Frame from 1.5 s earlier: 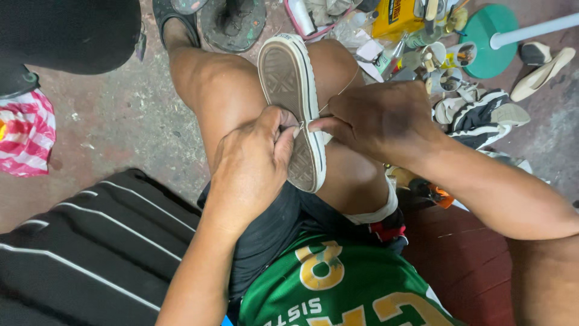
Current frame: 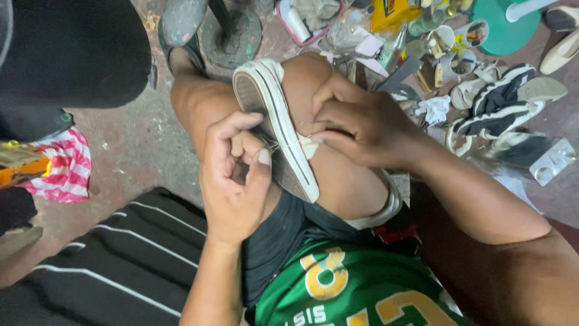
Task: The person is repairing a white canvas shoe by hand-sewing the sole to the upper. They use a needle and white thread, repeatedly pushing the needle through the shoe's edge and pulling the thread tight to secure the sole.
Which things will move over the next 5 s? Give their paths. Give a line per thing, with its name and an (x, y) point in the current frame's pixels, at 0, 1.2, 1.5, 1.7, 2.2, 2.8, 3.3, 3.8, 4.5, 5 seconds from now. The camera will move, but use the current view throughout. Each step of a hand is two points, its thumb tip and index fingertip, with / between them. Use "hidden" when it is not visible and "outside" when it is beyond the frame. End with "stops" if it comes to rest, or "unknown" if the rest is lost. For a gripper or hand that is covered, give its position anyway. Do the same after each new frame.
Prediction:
white canvas shoe with brown sole: (277, 129) (273, 137) (268, 138) (267, 141) (272, 139) (270, 134) (266, 136) (279, 131) (274, 132) (274, 137)
sewing awl needle with handle: (317, 127) hidden hidden hidden (308, 140) (305, 141) (304, 145) (303, 124) hidden hidden
white sewing thread: (273, 147) (305, 91) (291, 91) (265, 149) (267, 154) (232, 152) (256, 147) (268, 144) (266, 152) (267, 155)
left hand: (264, 148)/(253, 114) (306, 169)/(238, 88) (278, 173)/(253, 115) (235, 165)/(229, 144) (258, 177)/(247, 180) (197, 159)/(170, 191) (265, 165)/(246, 139) (267, 148)/(253, 154) (276, 159)/(255, 152) (251, 159)/(240, 159)
right hand: (319, 141)/(321, 123) (385, 118)/(370, 95) (310, 147)/(291, 127) (293, 172)/(283, 129) (287, 165)/(281, 127) (279, 159)/(275, 129) (286, 181)/(285, 96) (282, 175)/(294, 97) (301, 138)/(303, 152) (290, 127)/(295, 141)

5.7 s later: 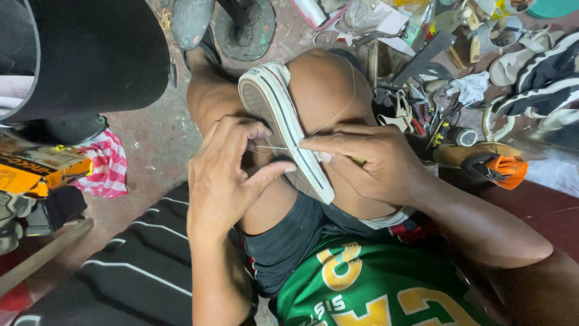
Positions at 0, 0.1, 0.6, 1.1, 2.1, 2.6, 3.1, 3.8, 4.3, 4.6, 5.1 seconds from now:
white canvas shoe with brown sole: (285, 132) (283, 134) (281, 132) (279, 139) (274, 141) (280, 139) (279, 142) (281, 141) (274, 143) (280, 136) (293, 131)
sewing awl needle with handle: (348, 157) (346, 158) (320, 153) (317, 146) (311, 132) (318, 133) (300, 144) (297, 143) (344, 111) (342, 135) (342, 119)
white sewing thread: (271, 148) (270, 150) (270, 148) (268, 155) (261, 153) (257, 161) (277, 153) (284, 151) (309, 131) (320, 138) (324, 127)
left hand: (293, 164)/(261, 132) (292, 163)/(260, 133) (293, 161)/(259, 130) (292, 161)/(260, 133) (287, 159)/(253, 129) (217, 152)/(230, 156) (268, 154)/(266, 144) (275, 154)/(261, 139) (299, 157)/(246, 133) (320, 158)/(293, 130) (313, 144)/(300, 137)
right hand: (331, 156)/(307, 143) (326, 156)/(302, 142) (326, 156)/(300, 138) (323, 151)/(301, 141) (300, 141)/(305, 135) (309, 143)/(307, 136) (305, 149)/(305, 140) (303, 152)/(333, 135) (339, 114)/(390, 109) (342, 145)/(398, 128) (347, 131)/(397, 118)

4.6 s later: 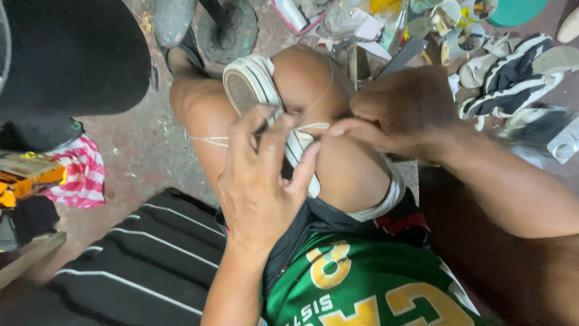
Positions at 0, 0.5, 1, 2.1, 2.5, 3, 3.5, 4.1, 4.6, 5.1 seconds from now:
white canvas shoe with brown sole: (273, 122) (286, 118) (284, 117) (282, 124) (282, 122) (270, 131) (268, 128) (269, 129) (276, 125) (281, 127)
sewing awl needle with handle: (333, 127) (333, 110) hidden hidden hidden hidden hidden hidden (306, 125) (307, 111)
white sewing thread: (312, 127) (316, 117) (302, 105) (283, 127) (276, 135) (259, 144) (235, 147) (263, 141) (264, 142) (268, 142)
left hand: (312, 146)/(288, 115) (306, 132)/(293, 125) (281, 124)/(276, 117) (318, 160)/(256, 84) (287, 155)/(260, 103) (240, 153)/(240, 152) (179, 152)/(161, 175) (266, 145)/(248, 156) (226, 147)/(232, 164) (278, 147)/(261, 132)
right hand: (333, 136)/(388, 120) (338, 122)/(387, 110) (326, 191)/(337, 151) unknown

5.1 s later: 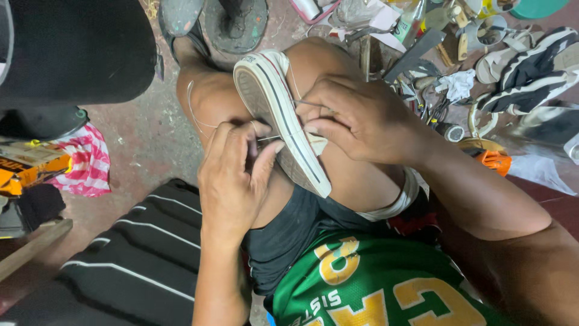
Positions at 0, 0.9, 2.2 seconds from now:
sewing awl needle with handle: (309, 104) (368, 117) (362, 96)
white sewing thread: (270, 138) (308, 119) (292, 129)
left hand: (281, 143)/(262, 128) (284, 145)/(258, 139) (281, 142)/(254, 141)
right hand: (307, 130)/(306, 106) (337, 137)/(331, 125) (335, 114)/(347, 124)

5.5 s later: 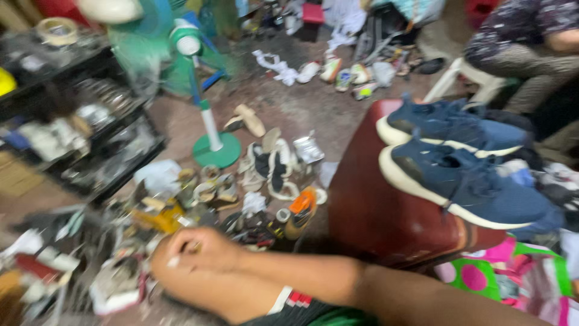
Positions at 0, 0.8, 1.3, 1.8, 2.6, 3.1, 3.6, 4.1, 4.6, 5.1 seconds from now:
white canvas shoe with brown sole: hidden (163, 316) (194, 286) (194, 324) outside outside outside outside outside outside
sewing awl needle with handle: hidden hidden (155, 238) hidden hidden hidden hidden outside (145, 321) (159, 306)
left hand: (159, 311)/(141, 300) (195, 319)/(142, 319) outside outside outside outside outside outside outside outside
right hand: (169, 261)/(169, 257) (122, 310)/(108, 285) (157, 252)/(145, 259) (159, 325)/outside outside outside outside outside outside outside

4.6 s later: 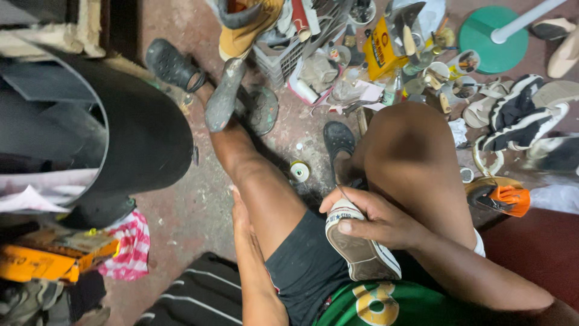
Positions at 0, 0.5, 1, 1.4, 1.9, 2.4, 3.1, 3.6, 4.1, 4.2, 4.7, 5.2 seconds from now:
white canvas shoe with brown sole: (362, 245) (367, 243) (346, 186) (337, 179) (351, 190) (383, 188) (388, 201) (391, 197) (383, 195) (382, 194) (374, 206) (354, 202)
sewing awl needle with handle: (344, 194) (359, 194) (367, 173) (373, 157) (380, 139) (384, 148) (390, 160) (396, 145) (388, 143) (387, 141) (370, 148) (355, 154)
left hand: (235, 183)/(253, 178) (217, 188)/(219, 184) (318, 177)/(306, 150) (351, 201)/(316, 151) (336, 183)/(336, 156) (337, 184)/(329, 156) (220, 157)/(210, 153) (208, 160)/(226, 158) (214, 167)/(218, 168) (211, 168)/(210, 170) (335, 170)/(331, 151) (342, 168)/(332, 146)
right hand: (340, 228)/(325, 211) (351, 230)/(341, 212) (345, 129)/(333, 131) (347, 122)/(331, 124) (362, 148)/(353, 141) (382, 155)/(373, 137) (378, 172)/(358, 157) (384, 161)/(364, 153) (381, 154)/(360, 148) (380, 152)/(357, 151) (378, 147)/(346, 159) (349, 161)/(341, 159)

